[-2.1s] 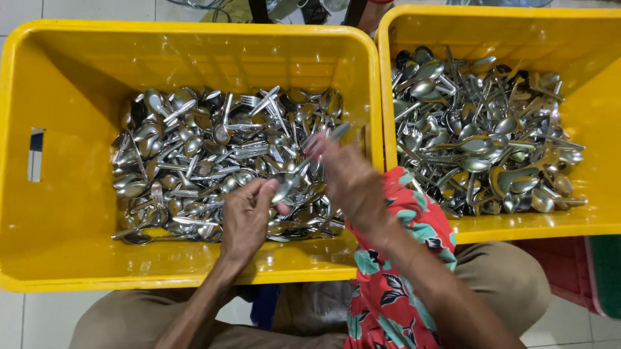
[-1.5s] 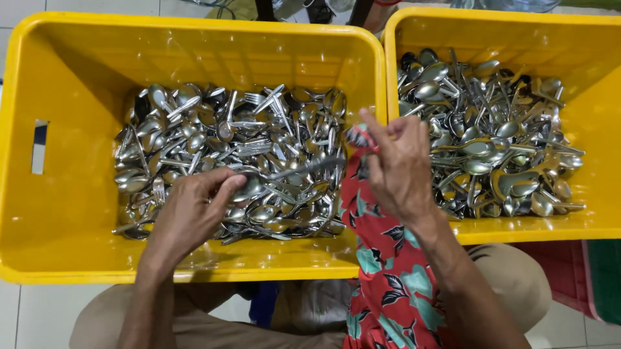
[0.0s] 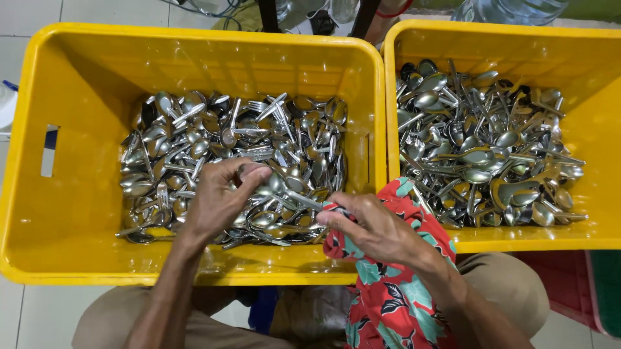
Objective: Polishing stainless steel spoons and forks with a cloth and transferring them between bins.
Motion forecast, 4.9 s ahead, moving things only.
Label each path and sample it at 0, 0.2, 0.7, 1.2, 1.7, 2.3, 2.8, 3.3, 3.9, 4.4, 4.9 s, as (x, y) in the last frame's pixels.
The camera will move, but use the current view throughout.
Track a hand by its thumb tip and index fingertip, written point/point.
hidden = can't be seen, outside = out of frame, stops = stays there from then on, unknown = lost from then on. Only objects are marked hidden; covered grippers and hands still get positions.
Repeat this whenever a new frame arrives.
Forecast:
red floral cloth: (398, 269) (397, 269) (390, 261) (383, 235) (383, 248) (390, 252) (400, 269) stops
long-handled steel spoon: (294, 196) (297, 165) (305, 166) (276, 150) (288, 153) (275, 158) (312, 190) (312, 196) (315, 178) (319, 186) (317, 194)
left hand: (264, 170)/(261, 191) (295, 177)/(308, 176) (330, 193)/(320, 211) (292, 187)/(289, 191) (305, 190)/(282, 198) (272, 178)/(289, 195) (305, 204)/(317, 225) (302, 210)/(314, 233) (301, 205)/(309, 221) (307, 212)/(311, 224) (306, 212)/(309, 220)
right hand: (323, 216)/(327, 226) (323, 197)/(322, 205) (353, 177)/(336, 157) (386, 162)/(373, 146) (370, 162)/(354, 139) (374, 170)/(367, 163) (327, 180)/(322, 164) (325, 176)/(324, 175) (309, 193)/(303, 182) (326, 182)/(313, 170) (332, 170)/(319, 164)

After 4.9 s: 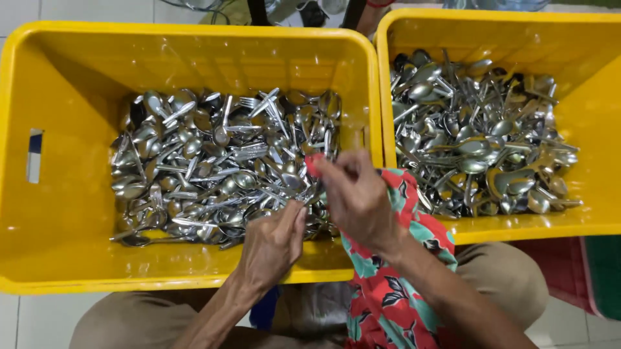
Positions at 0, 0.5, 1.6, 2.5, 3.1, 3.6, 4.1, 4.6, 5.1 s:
red floral cloth: (398, 267) (395, 265) (392, 263) (395, 264) (388, 268) (384, 271) (389, 253) (391, 264) (390, 266)
long-handled steel spoon: (310, 192) (293, 171) (307, 166) (316, 179) (316, 185) (358, 160) (294, 191) (332, 216) (282, 177)
left hand: (300, 212)/(304, 219) (283, 193)/(302, 195) (304, 193)/(316, 201) (318, 223)/(259, 155) (321, 212)/(329, 206) (327, 218)/(331, 239) (269, 184)/(287, 186) (313, 190)/(329, 202) (283, 184)/(287, 191)
right hand: (325, 168)/(312, 162) (329, 181)/(328, 169) (318, 189)/(316, 195) (317, 188)/(326, 165) (323, 179)/(326, 187) (371, 134)/(367, 146) (315, 198)/(319, 203) (361, 195)/(361, 200) (321, 223)/(307, 201)

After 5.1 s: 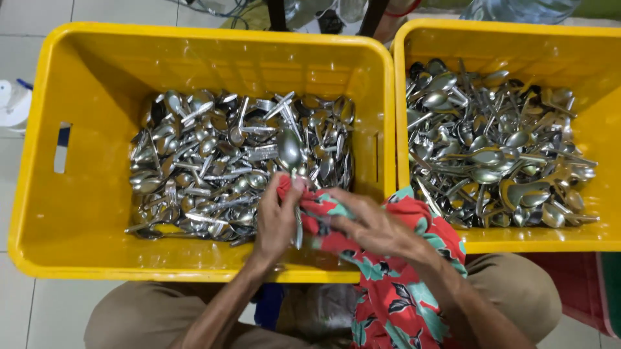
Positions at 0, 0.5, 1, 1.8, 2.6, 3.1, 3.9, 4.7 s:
red floral cloth: (398, 267) (405, 269) (408, 237) (413, 259) (404, 259) (409, 252) (414, 259) (414, 257)
long-handled steel spoon: (294, 174) (272, 127) hidden hidden hidden hidden hidden hidden
short steel soup spoon: hidden hidden hidden hidden hidden hidden (317, 181) (310, 200)
left hand: (294, 182)/(298, 189) (278, 144)/(289, 145) (345, 214)/(334, 222) (358, 229)/(331, 175) (322, 201)/(330, 179) (278, 170)/(282, 168) (307, 205)/(315, 216) (305, 208)/(307, 216)
right hand: (331, 221)/(318, 199) (320, 245)/(316, 232) (430, 173)/(401, 142) (431, 238)/(403, 180) (395, 134)/(385, 135) (392, 138)/(370, 143) (317, 190)/(311, 181) (314, 183)/(315, 185)

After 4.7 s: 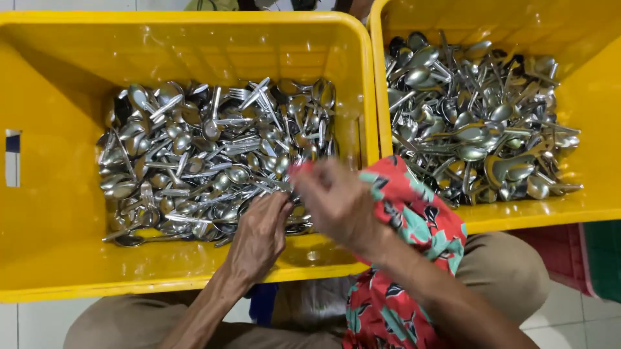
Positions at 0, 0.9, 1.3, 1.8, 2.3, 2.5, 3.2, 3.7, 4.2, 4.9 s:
red floral cloth: (403, 247) (385, 246) (389, 251) (392, 248) (405, 246) (405, 247) (407, 246) (399, 251) (403, 245) (386, 244)
short steel soup spoon: (293, 194) (307, 185) (300, 165) (265, 177) (290, 206) (289, 211) (290, 197) (285, 188) (285, 193) (291, 189)
left hand: (288, 203)/(291, 210) (291, 206)/(294, 220) (264, 174)/(232, 141) (258, 185)/(271, 186) (285, 204)/(294, 213) (282, 212)/(292, 222) (295, 207)/(290, 213) (292, 198)/(277, 180) (290, 206)/(280, 184) (295, 206)/(283, 185)
right hand: (296, 176)/(297, 178) (343, 132)/(332, 126) (332, 159)/(327, 154) (326, 162)/(328, 153) (301, 169)/(298, 156) (309, 173)/(306, 164) (299, 187)/(294, 181) (317, 168)/(318, 157) (295, 187)/(302, 188) (336, 144)/(335, 134)

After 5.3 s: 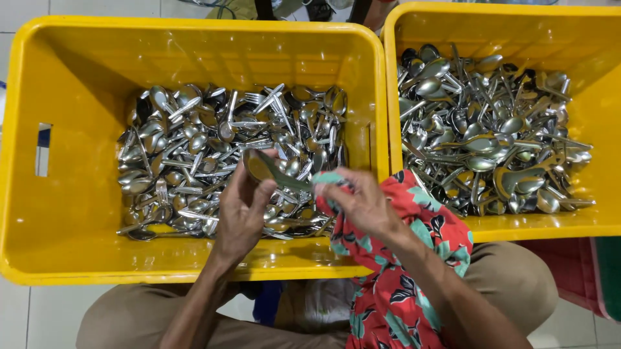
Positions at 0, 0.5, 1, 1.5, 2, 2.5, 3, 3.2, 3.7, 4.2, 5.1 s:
short steel soup spoon: (275, 174) (284, 193) (301, 204) (299, 227) (294, 210) (289, 209) (311, 223) (298, 201) (301, 220) (283, 203) (519, 147)
left hand: (274, 181)/(274, 157) (268, 173)/(291, 159) (283, 177)/(304, 159) (284, 185)/(302, 169) (278, 183)/(301, 169) (276, 181)/(304, 174) (292, 185)/(309, 167) (283, 176)/(303, 160) (289, 185)/(307, 173) (275, 173)/(283, 159) (314, 114)/(316, 102)
right hand: (320, 187)/(320, 194) (320, 180)/(319, 164) (294, 208)/(294, 200) (299, 195)/(302, 193) (338, 168)/(337, 165) (329, 182)/(316, 182) (305, 188)/(307, 177) (298, 210)/(296, 200) (303, 187)/(307, 184) (307, 239)/(306, 236) (304, 238)/(309, 236)

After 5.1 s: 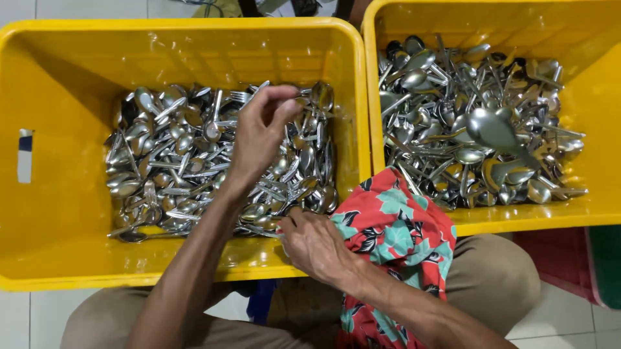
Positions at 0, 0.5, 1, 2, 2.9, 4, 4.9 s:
red floral cloth: (398, 247) (398, 247) (398, 247) (390, 249) (375, 253) (376, 250) (364, 235)
steel spoon: hidden hidden hidden (273, 171) (272, 208) (265, 166) (248, 156)
left hand: (292, 108)/(294, 96) (298, 142)/(285, 152) (278, 144)/(269, 154) (260, 182)/(265, 199) (240, 202)/(234, 222) (240, 160)/(253, 173) (268, 172)/(273, 192)
right hand: (288, 235)/(293, 233) (285, 238)/(288, 227) (283, 234)/(285, 232) (290, 166)/(291, 161) (329, 181)/(317, 189) (304, 198)/(309, 220) (343, 180)/(323, 181)

